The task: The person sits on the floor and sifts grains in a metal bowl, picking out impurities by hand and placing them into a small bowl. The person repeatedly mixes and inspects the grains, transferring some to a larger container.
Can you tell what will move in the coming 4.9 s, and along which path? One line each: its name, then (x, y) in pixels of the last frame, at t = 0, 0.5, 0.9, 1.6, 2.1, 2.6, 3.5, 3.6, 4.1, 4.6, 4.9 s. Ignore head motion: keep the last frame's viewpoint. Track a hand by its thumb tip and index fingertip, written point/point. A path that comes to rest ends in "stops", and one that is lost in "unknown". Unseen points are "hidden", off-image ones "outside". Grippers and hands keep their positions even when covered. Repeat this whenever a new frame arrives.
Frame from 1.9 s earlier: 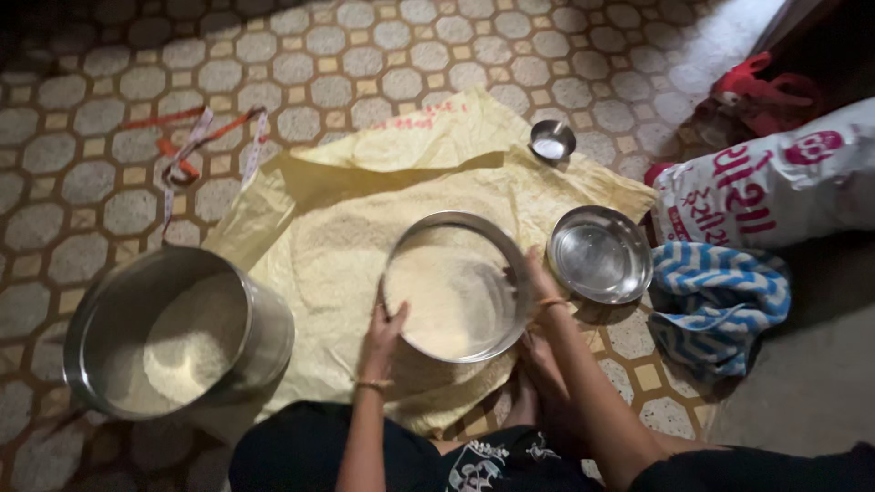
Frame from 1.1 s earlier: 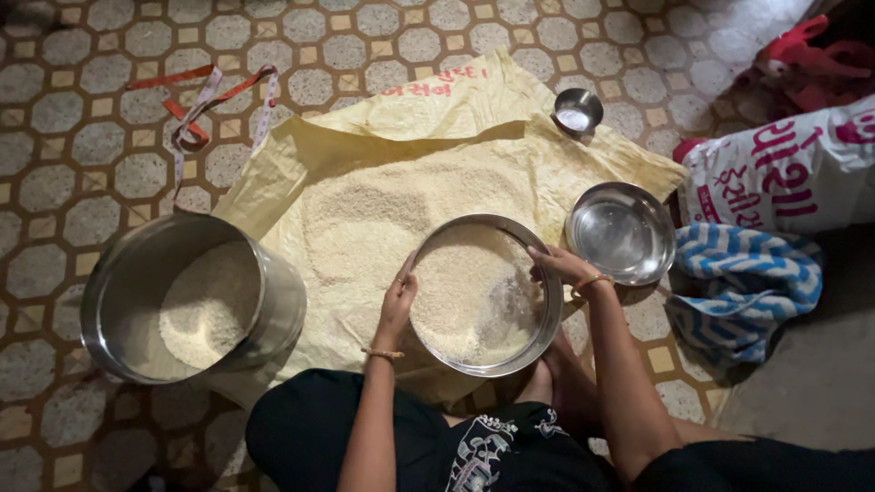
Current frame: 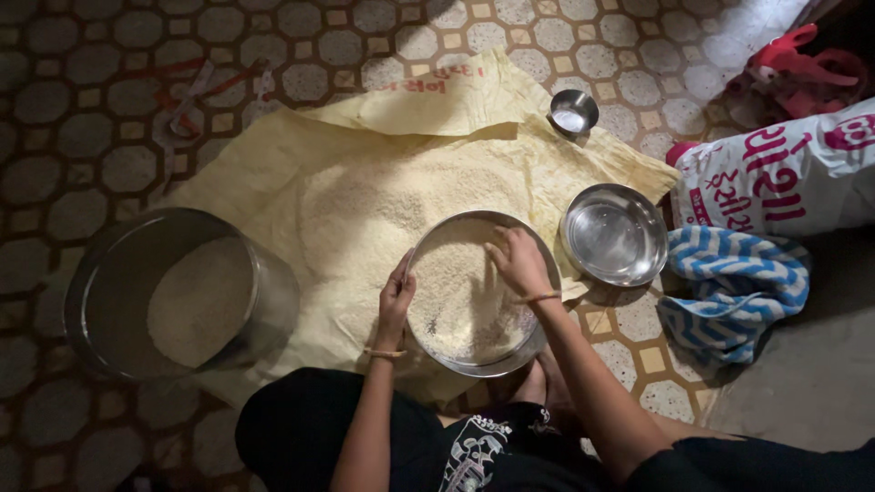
right hand: (484, 249)/(497, 229) (438, 300)/(429, 297) (494, 262)/(488, 255) (493, 251)/(483, 243) (499, 251)/(480, 243) (491, 264)/(478, 251) (554, 218)/(553, 211) (517, 234)/(516, 225) (443, 272)/(447, 264) (409, 318)/(404, 296) (461, 274)/(451, 269)

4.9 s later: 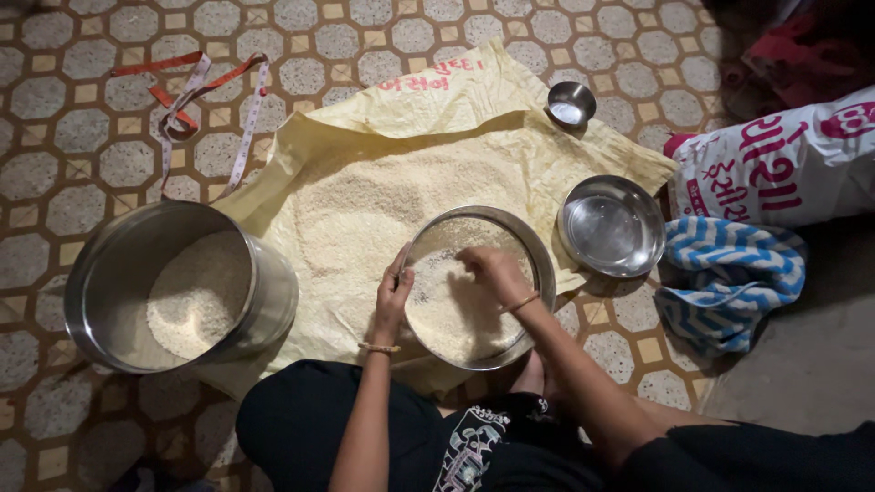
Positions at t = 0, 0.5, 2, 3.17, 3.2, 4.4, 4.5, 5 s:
round steel sieve: (477, 287) (480, 281) (478, 287) (472, 236) (473, 234) (127, 107) (67, 134) (10, 346)
left hand: (411, 269)/(407, 245) (413, 268)/(408, 244) (416, 275)/(408, 247) (417, 267)/(390, 244) (420, 265)/(393, 240) (315, 252)/(337, 230) (321, 252)/(347, 230) (354, 242)/(352, 230)
right hand: (466, 265)/(456, 260) (417, 322)/(417, 317) (464, 309)/(452, 303) (537, 212)/(524, 212) (543, 211)/(526, 214) (250, 180)/(270, 127) (191, 217)/(208, 149) (203, 307)/(145, 270)

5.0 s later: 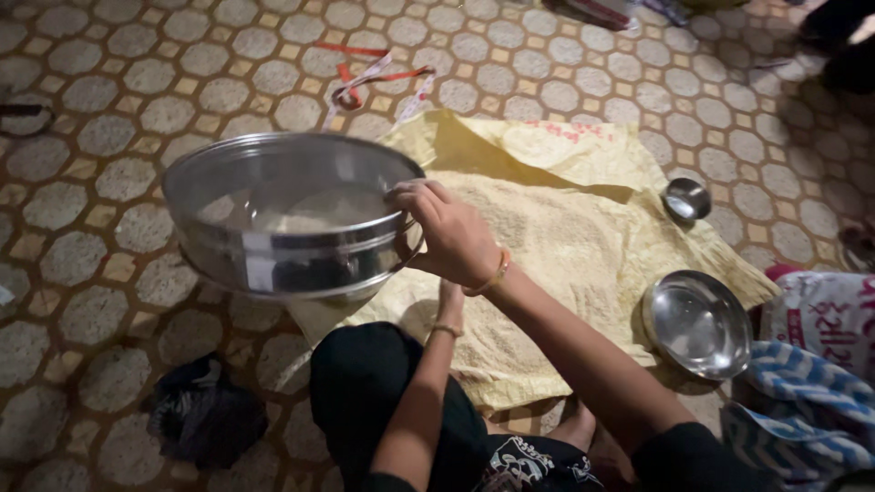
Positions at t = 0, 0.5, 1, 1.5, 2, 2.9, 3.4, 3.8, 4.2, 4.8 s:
round steel sieve: (294, 215) (628, 215) (587, 253) (629, 243) (556, 275) (575, 243) (557, 303) (555, 320) (564, 318) (572, 316)
left hand: (460, 257)/(458, 248) (473, 281)/(465, 277) (507, 291)/(487, 279) (541, 244)/(542, 226) (477, 253)/(499, 252) (445, 255)/(473, 248) (472, 257)/(491, 256) (513, 281)/(510, 263) (512, 289)/(518, 260) (522, 281)/(524, 258)
right hand: (402, 242)/(396, 197) (639, 256)/(679, 249) (599, 284)/(632, 274) (683, 275)/(684, 273) (615, 286)/(605, 291) (635, 281)/(616, 286) (628, 297)/(616, 297) (622, 307)/(610, 311) (645, 286)/(641, 284) (518, 321)/(517, 312)

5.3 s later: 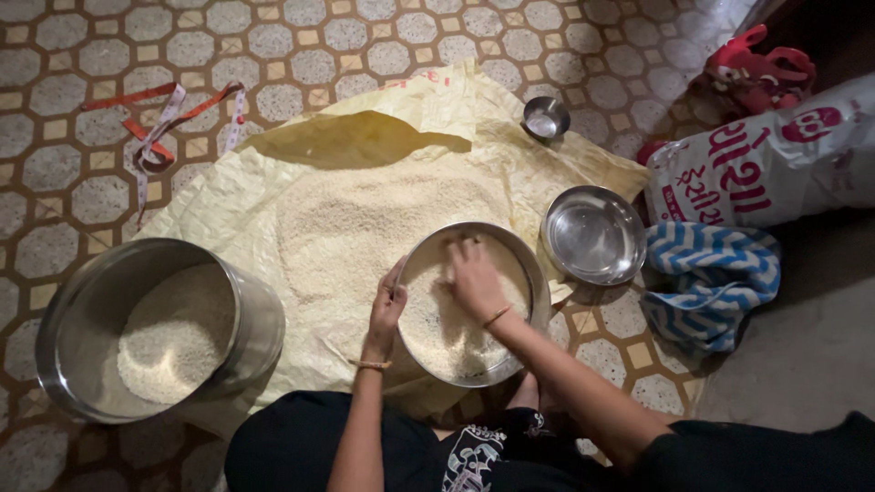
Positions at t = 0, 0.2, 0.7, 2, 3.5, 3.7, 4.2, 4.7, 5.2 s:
right hand: (441, 282)/(453, 244) (405, 324)/(401, 309) (469, 302)/(461, 297) (488, 259)/(487, 249) (524, 229)/(525, 226) (474, 256)/(480, 252) (479, 256)/(485, 250) (472, 256)/(479, 255) (564, 228)/(575, 220)

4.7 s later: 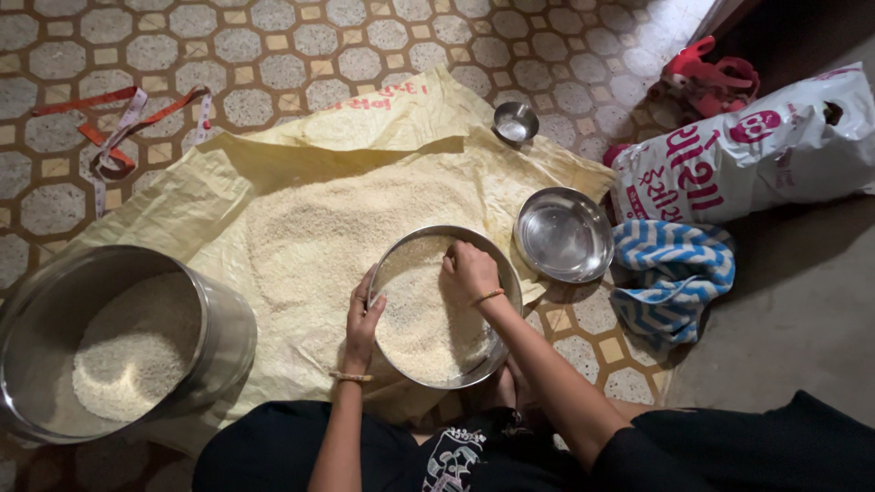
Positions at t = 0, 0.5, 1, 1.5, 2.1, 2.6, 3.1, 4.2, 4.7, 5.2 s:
right hand: (446, 259)/(453, 257) (533, 227)/(543, 219) (424, 306)/(439, 281) (435, 289)/(424, 285) (403, 313)/(387, 296) (460, 338)/(443, 338) (415, 279)/(396, 265) (469, 315)/(454, 318) (476, 323)/(457, 326) (450, 328)/(432, 319)

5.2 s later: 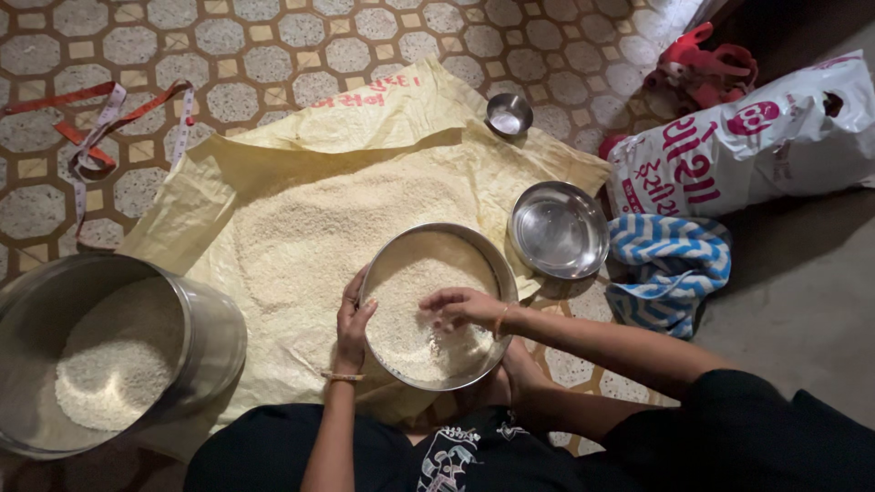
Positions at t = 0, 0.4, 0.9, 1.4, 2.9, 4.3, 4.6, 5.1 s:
right hand: (444, 325)/(426, 317) (428, 323)/(407, 318) (391, 326)/(379, 331) (439, 299)/(429, 298) (418, 325)/(404, 325) (434, 298)/(427, 296) (469, 260)/(465, 258) (450, 261)/(441, 256)

